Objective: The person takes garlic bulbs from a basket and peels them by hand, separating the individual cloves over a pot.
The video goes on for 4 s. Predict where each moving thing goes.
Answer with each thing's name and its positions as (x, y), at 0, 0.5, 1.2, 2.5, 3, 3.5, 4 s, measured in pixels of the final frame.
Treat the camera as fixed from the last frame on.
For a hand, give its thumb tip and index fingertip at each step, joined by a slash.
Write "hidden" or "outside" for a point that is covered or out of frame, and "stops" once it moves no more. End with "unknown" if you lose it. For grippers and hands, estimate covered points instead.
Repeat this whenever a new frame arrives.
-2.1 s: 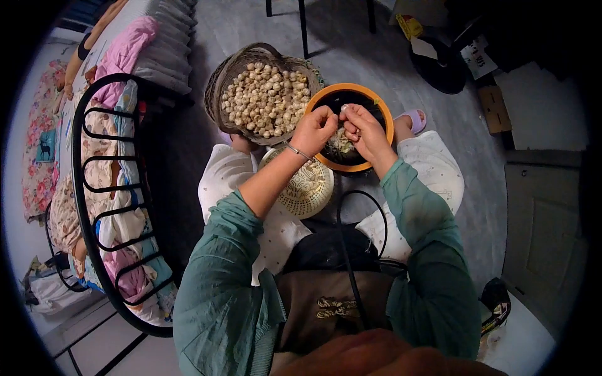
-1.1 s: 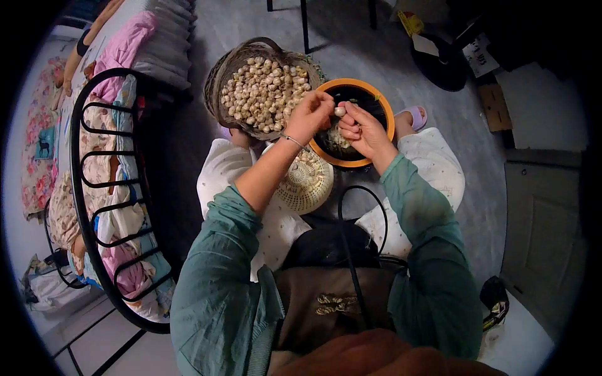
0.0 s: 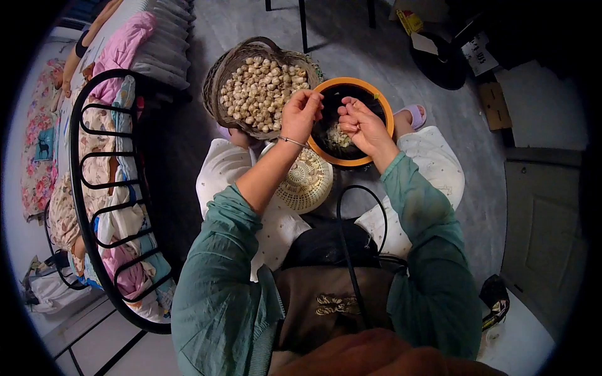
handful of garlic cloves: (357, 125) (354, 120) (346, 116) (347, 120) (350, 119) (353, 115) (338, 135)
left hand: (315, 91)/(320, 96) (347, 122)/(346, 113) (326, 102)/(326, 103) (337, 105)/(342, 105) (332, 109)/(334, 97) (341, 117)/(341, 108) (300, 85)/(302, 81)
right hand: (360, 104)/(353, 102) (359, 97)/(341, 97) (361, 96)/(342, 99) (356, 99)/(342, 102) (357, 101)/(348, 98) (359, 100)/(341, 93) (338, 117)/(323, 121)

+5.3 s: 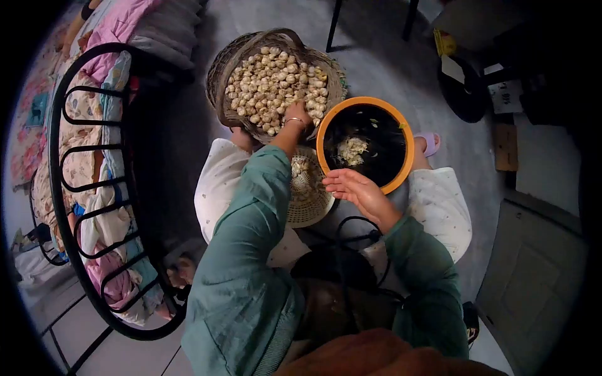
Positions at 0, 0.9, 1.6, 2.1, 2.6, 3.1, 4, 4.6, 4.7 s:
white garlic bulb: hidden (369, 148) (371, 142) (365, 143) (366, 146) (369, 143) (375, 143) stops
left hand: (305, 111)/(301, 98) (372, 126)/(373, 142) (372, 147)/(364, 148) (366, 147)/(359, 137) (366, 150)/(357, 141) (367, 149)/(361, 141) (357, 140)/(356, 150) (369, 138)/(363, 136) (371, 142)/(368, 134)
right hand: (342, 175)/(331, 172) (374, 148)/(378, 128) (382, 141)/(375, 127) (373, 146)/(370, 132) (377, 151)/(373, 135) (373, 149)/(370, 130) (391, 144)/(376, 130) (392, 141)/(382, 122) (382, 142)/(376, 124)

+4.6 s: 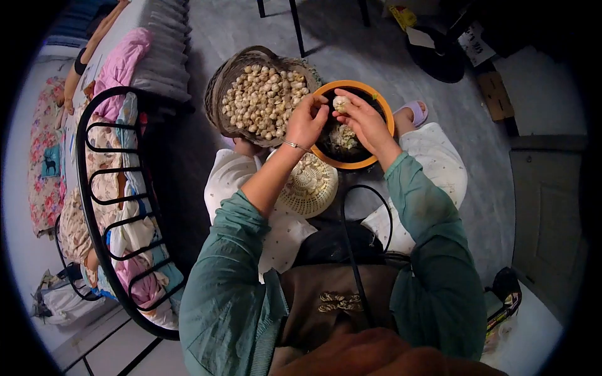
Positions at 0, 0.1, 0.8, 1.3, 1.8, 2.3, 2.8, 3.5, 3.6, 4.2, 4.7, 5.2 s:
white garlic bulb: (341, 104) (338, 106) (333, 112) (331, 114) (338, 107) (332, 109) (333, 111) (333, 113) (334, 111) (338, 106) (334, 114) (340, 108)
right hand: (348, 100)/(337, 90) (340, 104)/(335, 93) (335, 112)/(329, 103) (336, 111)/(324, 103) (345, 102)/(335, 93) (331, 115)/(329, 101) (335, 112)/(332, 98) (334, 114)/(328, 103) (336, 113)/(330, 102) (347, 101)/(337, 98) (342, 108)/(330, 104) (351, 100)/(340, 100)

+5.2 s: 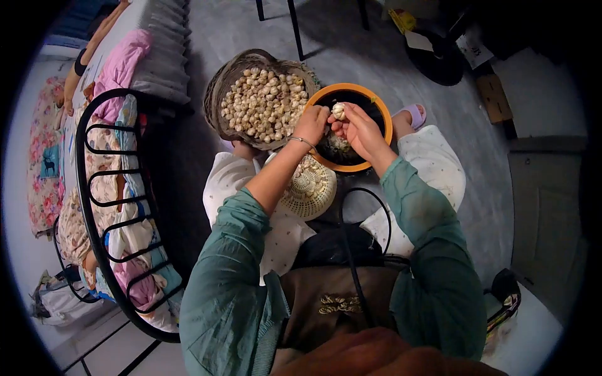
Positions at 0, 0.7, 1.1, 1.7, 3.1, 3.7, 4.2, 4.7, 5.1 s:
left hand: (328, 105)/(326, 113) (328, 107)/(336, 117) (329, 101)/(336, 114) (329, 105)/(333, 116) (324, 111)/(333, 116) (329, 107)/(331, 120) (324, 103)/(328, 117) (327, 106)/(328, 118) (335, 118)/(338, 117)
right hand: (349, 103)/(338, 103) (346, 105)/(336, 107) (337, 111)/(337, 98) (334, 118)/(335, 107) (344, 109)/(332, 110) (334, 113)/(331, 109) (338, 109)/(336, 108) (339, 111)/(335, 112) (346, 104)/(337, 112)

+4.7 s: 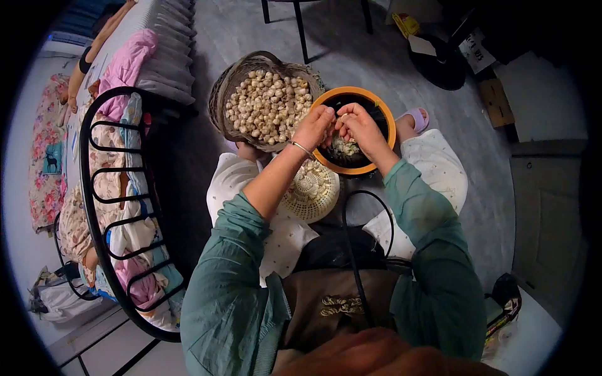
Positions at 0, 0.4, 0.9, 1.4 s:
left hand: (332, 108)/(333, 120) (340, 120)/(343, 119) (337, 117)/(335, 105) (337, 119)/(336, 103)

